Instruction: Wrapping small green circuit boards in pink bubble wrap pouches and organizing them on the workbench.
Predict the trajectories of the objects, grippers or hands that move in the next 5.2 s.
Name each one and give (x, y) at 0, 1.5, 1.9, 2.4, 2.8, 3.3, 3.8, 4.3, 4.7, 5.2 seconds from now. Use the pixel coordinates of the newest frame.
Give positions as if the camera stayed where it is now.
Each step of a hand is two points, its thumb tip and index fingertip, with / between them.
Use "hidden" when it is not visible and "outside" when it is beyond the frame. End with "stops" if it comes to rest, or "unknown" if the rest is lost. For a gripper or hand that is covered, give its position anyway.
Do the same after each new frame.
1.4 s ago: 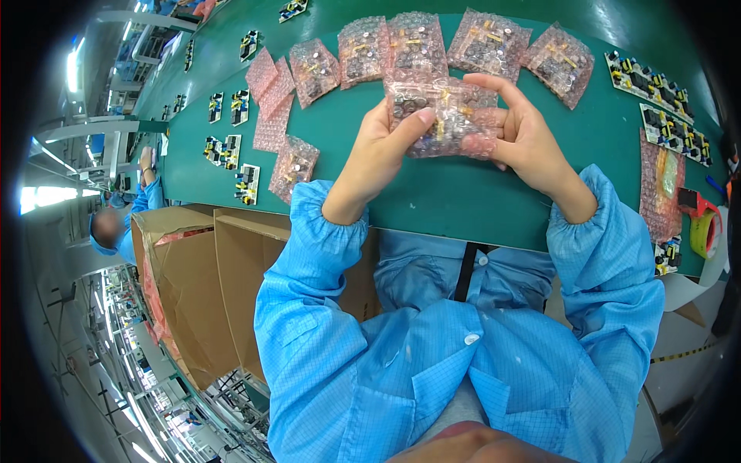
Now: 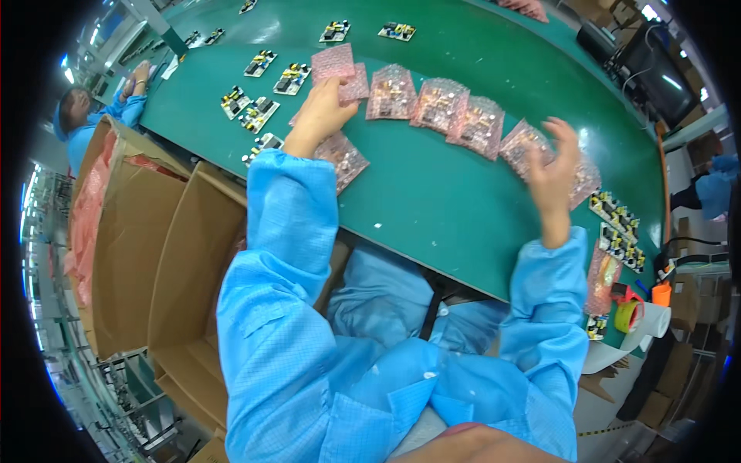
small circuit board: (397, 31) (501, 190) (523, 208) (522, 212) (519, 202) (517, 204) (508, 200) (501, 207) (503, 208) (502, 198)
pink bubble wrap pouch: (332, 64) (413, 63) (506, 196) (477, 183) (490, 193) (486, 195) (493, 188) (502, 190) (496, 190) (493, 189)
left hand: (351, 105)/(339, 84) (397, 104)/(398, 98) (466, 213)/(476, 204) (428, 199)/(434, 185) (461, 204)/(469, 195) (468, 207)/(471, 203) (463, 191)/(470, 185) (466, 192)/(475, 187) (466, 196)/(472, 190) (461, 190)/(472, 185)
right hand: (534, 142)/(551, 122) (509, 214)/(508, 173) (529, 225)/(527, 193) (535, 228)/(529, 190) (531, 221)/(525, 191) (528, 221)/(525, 192) (524, 215)/(517, 185) (519, 216)/(508, 190) (523, 214)/(510, 191) (519, 211)/(513, 181)

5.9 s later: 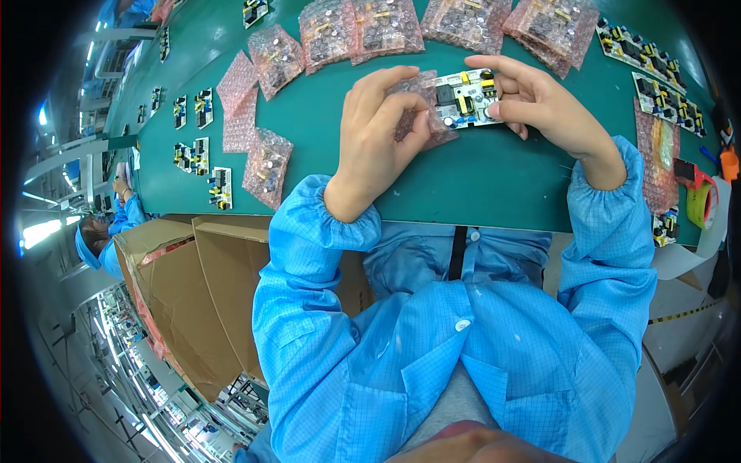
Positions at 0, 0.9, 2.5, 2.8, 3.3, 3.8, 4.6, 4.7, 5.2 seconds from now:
small circuit board: (462, 101) (453, 103) (443, 100) (446, 104) (329, 18) (336, 22) stops
pink bubble wrap pouch: (411, 113) (426, 114) (436, 99) (441, 104) (329, 18) (336, 22) stops
small circuit board: (256, 10) (256, 10) (256, 10) (256, 10) (256, 10) (256, 10) (240, 3) (235, 33) (458, 124)
left hand: (421, 116)/(419, 105) (429, 112)/(430, 104) (430, 89)/(430, 54) (411, 82)/(412, 65) (321, 34)/(334, 33) (380, 122)/(373, 105) (406, 125)/(401, 116) (403, 127)/(399, 120) (255, 83)/(247, 80)
right hand: (491, 111)/(466, 64) (485, 120)/(468, 61) (467, 122)/(450, 61) (476, 121)/(452, 60) (499, 76)/(482, 38) (451, 79)/(433, 55) (271, 4)/outside (286, 26)/outside (476, 139)/(491, 75)

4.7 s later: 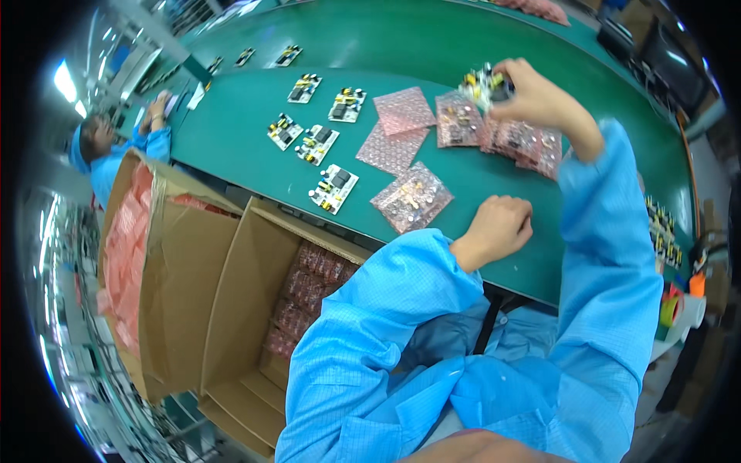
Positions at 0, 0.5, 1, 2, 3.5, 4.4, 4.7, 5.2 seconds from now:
small circuit board: (486, 88) (566, 232) (561, 229) (555, 225) (548, 201) (543, 199) (541, 195) (552, 196)
pink bubble wrap pouch: (404, 110) (403, 108) (478, 137) (497, 214) (538, 199) (550, 202) (553, 200) (554, 195)
left hand: (526, 225)/(525, 219) (415, 122)/(407, 114) (467, 170)/(470, 160) (507, 221)/(507, 214) (535, 206)/(538, 200) (555, 209)/(559, 204) (559, 213)/(563, 208) (574, 209)/(578, 188)
right hand: (497, 110)/(500, 78) (558, 250)/(577, 212) (551, 219)/(563, 212) (573, 233)/(565, 212) (566, 219)/(560, 200) (566, 223)/(561, 199) (565, 218)/(564, 195) (562, 213)/(565, 185)

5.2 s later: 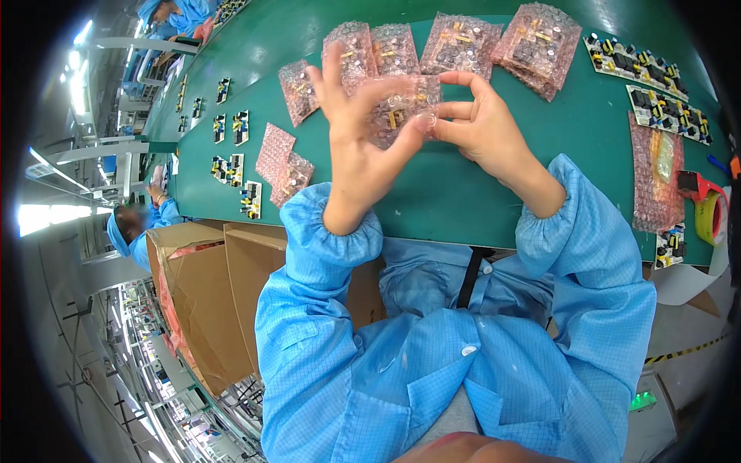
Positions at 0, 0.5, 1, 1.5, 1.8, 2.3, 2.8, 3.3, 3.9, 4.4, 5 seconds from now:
bubble-wrapped circuit board: (538, 42) (538, 42) (538, 42) (538, 42) (538, 42) (538, 42) (526, 42) (514, 36) stops
small circuit board: (399, 111) (404, 120) (467, 82) (434, 45) (433, 46) (433, 46) (433, 46) (434, 45) (440, 44) stops
pink bubble wrap pouch: (396, 111) (401, 120) (467, 82) (434, 45) (433, 46) (433, 46) (433, 46) (434, 45) (440, 44) stops
small circuit board: (251, 199) (251, 199) (251, 199) (251, 199) (251, 199) (251, 199) (251, 199) (251, 199) (251, 199) (265, 172) (429, 134)
bubble-wrapped circuit board: (292, 179) (292, 179) (292, 179) (301, 176) (316, 172) (289, 95) (315, 75) stops
bubble-wrapped circuit board: (299, 91) (299, 91) (299, 91) (299, 91) (299, 91) (299, 91) (322, 87) (328, 85) hidden hidden hidden
bubble-wrapped circuit board: (533, 75) (533, 75) (533, 75) (533, 75) (533, 75) (528, 72) (525, 70) (517, 65) hidden hidden hidden
left hand: (414, 118)/(399, 90) (381, 110)/(393, 92) (392, 151)/(404, 140) (317, 189)/(286, 169) (333, 187)/(304, 164) (320, 71)/(289, 78) (332, 64)/(301, 73) (324, 64)/(311, 67) (251, 178)/(229, 174) (286, 184)/(253, 166) (312, 150)/(282, 133)
right hand: (429, 124)/(437, 81) (436, 116)/(431, 82) (463, 63)/(461, 45) (420, 36)/(415, 17) (406, 129)/(394, 123) (447, 59)/(440, 41) (517, 35)/(552, 20) (509, 29)/(533, 9) (422, 98)/(412, 83) (410, 135)/(400, 109) (409, 107)/(422, 89)

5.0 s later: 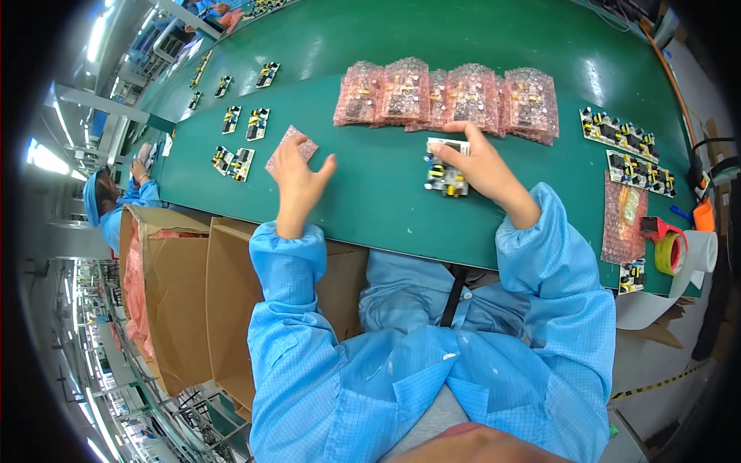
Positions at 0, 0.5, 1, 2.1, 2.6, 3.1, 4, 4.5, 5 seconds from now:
small circuit board: (448, 168) (456, 164) (448, 171) (443, 156) (445, 160) (435, 160) (431, 167) (430, 156) (420, 154)
pink bubble wrap pouch: (292, 152) (378, 180) (374, 178) (384, 158) (387, 172) (387, 167) (403, 173) (409, 162) (414, 159)
left hand: (331, 161)/(307, 139) (394, 212)/(394, 188) (401, 196)/(399, 186) (399, 188)/(393, 175) (401, 183)/(399, 177) (398, 170)/(396, 165) (407, 174)/(405, 168) (411, 173)/(410, 167) (422, 170)/(420, 165)
right hand: (436, 143)/(445, 130) (443, 171)/(467, 129) (460, 191)/(460, 147) (459, 163)/(458, 136) (462, 172)/(461, 140) (453, 164)/(453, 141) (451, 173)/(450, 145) (445, 164)/(453, 134) (438, 166)/(445, 133)

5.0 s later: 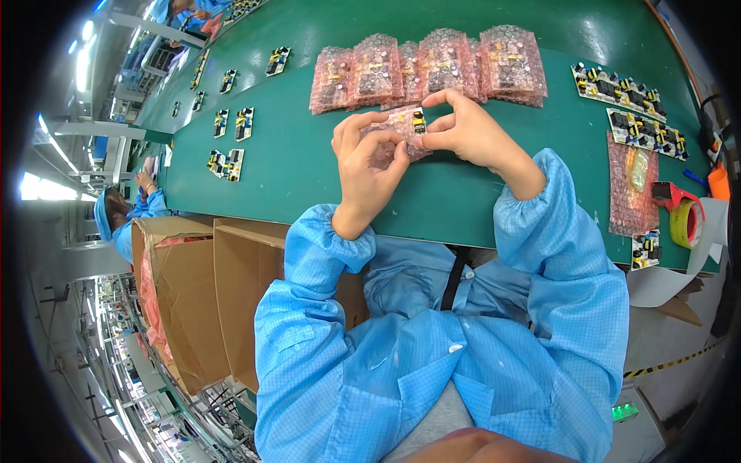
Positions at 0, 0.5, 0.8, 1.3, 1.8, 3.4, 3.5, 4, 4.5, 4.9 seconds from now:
small circuit board: (396, 131) (377, 147) (378, 157) (372, 169) (377, 160) hidden hidden hidden hidden hidden
pink bubble wrap pouch: (390, 137) (370, 149) (373, 158) (365, 170) (374, 160) hidden hidden hidden hidden hidden
strip of joined circuit boards: (618, 91) (618, 91) (618, 91) (618, 91) (618, 91) (629, 98) (625, 95) (619, 91) (601, 71) (585, 62)
left hand: (402, 147)/(398, 142) (350, 139)/(325, 112) (336, 138)/(353, 122) (367, 159)/(384, 143) (380, 154)/(393, 141) (351, 145)/(329, 133) (365, 191)/(354, 177) (373, 203)/(365, 187) (378, 206)/(368, 189) (372, 204)/(363, 187)
right hand: (419, 141)/(426, 106) (409, 152)/(410, 115) (410, 164)/(400, 124) (411, 166)/(395, 130) (411, 164)/(391, 128) (560, 75)/(581, 57) (562, 81)/(584, 60) (549, 76)/(559, 50) (537, 77)/(554, 64) (554, 79)/(597, 67)

